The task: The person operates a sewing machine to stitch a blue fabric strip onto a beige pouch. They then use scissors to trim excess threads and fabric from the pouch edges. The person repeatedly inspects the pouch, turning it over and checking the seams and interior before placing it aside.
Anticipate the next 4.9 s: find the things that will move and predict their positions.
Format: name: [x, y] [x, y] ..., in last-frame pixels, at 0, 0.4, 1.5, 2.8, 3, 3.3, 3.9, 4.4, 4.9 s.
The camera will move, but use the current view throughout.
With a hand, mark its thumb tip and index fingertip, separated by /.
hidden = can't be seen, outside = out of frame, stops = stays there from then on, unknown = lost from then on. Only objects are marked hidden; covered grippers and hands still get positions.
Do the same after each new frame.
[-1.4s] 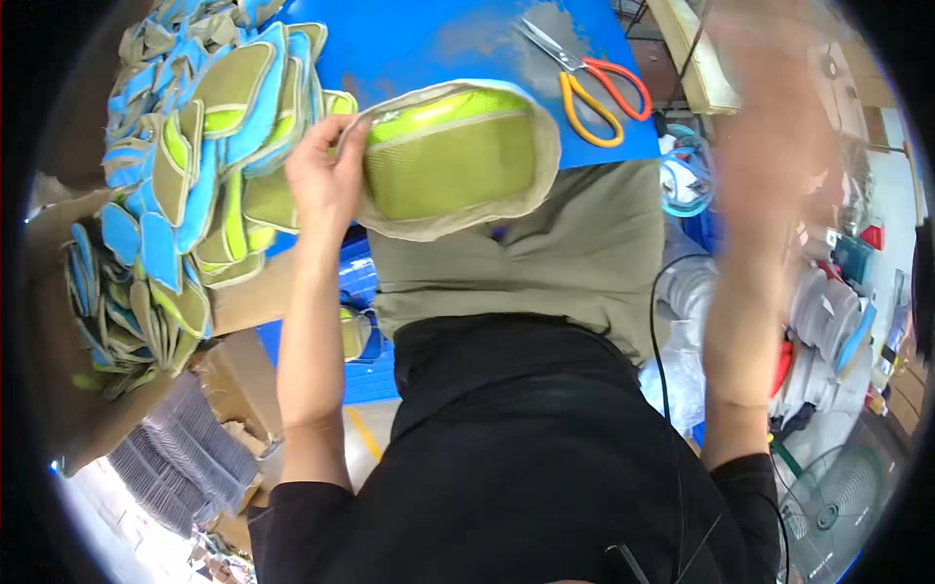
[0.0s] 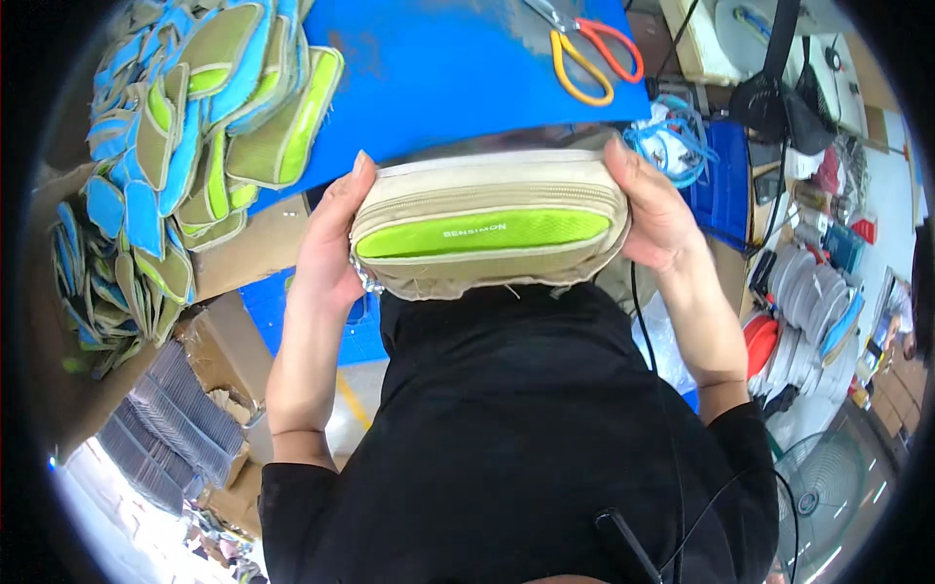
beige and green zippered pouch: [489, 222] [470, 79] [482, 94] [490, 48] [482, 47] [483, 50] [459, 29] [453, 16] [427, 7]
left hand: [353, 160]/[413, 169] [289, 44]/[347, 37] [408, 120]/[417, 83] [301, 26]/outside [304, 15]/outside [305, 21]/outside [266, 18]/outside [243, 14]/outside [197, 65]/[256, 3]
right hand: [605, 145]/[567, 170] outside/[558, 8] outside/[547, 24] outside outside outside outside outside outside

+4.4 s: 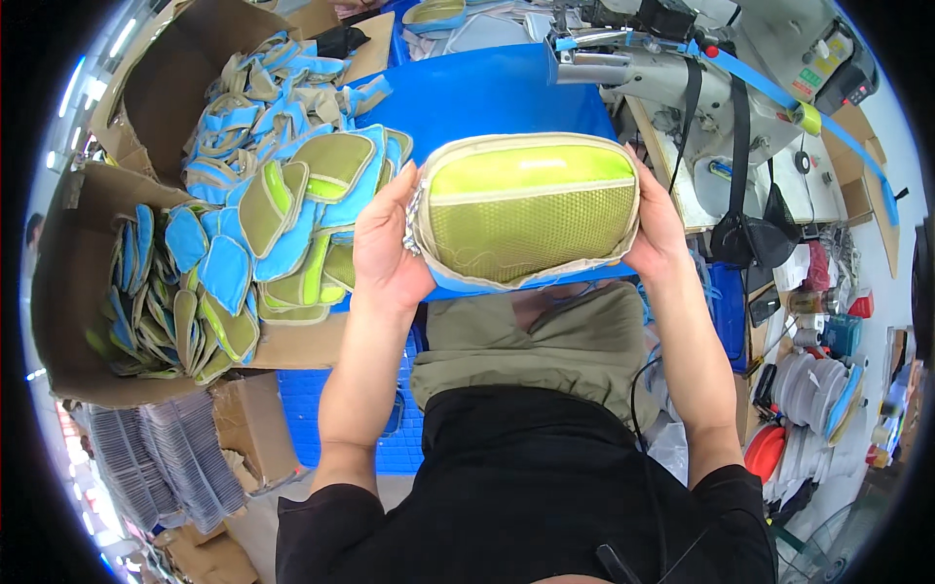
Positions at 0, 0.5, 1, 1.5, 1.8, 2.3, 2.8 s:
beige and green zippered pouch: [527, 209] [515, 202] [511, 199] [526, 201] [537, 199] [511, 229] [475, 227]
left hand: [405, 168]/[450, 151] [356, 183]/[404, 157] [352, 178]/[406, 153] [383, 168]/[469, 146] [396, 163]/[485, 143] [451, 219]/[451, 207] [396, 204]/[376, 210]
right hand: [631, 153]/[599, 148] [626, 139]/[583, 141] [629, 144]/[589, 142] [631, 160]/[592, 151] [629, 159]/[589, 149] [615, 203]/[591, 188] [545, 218]/[560, 215]

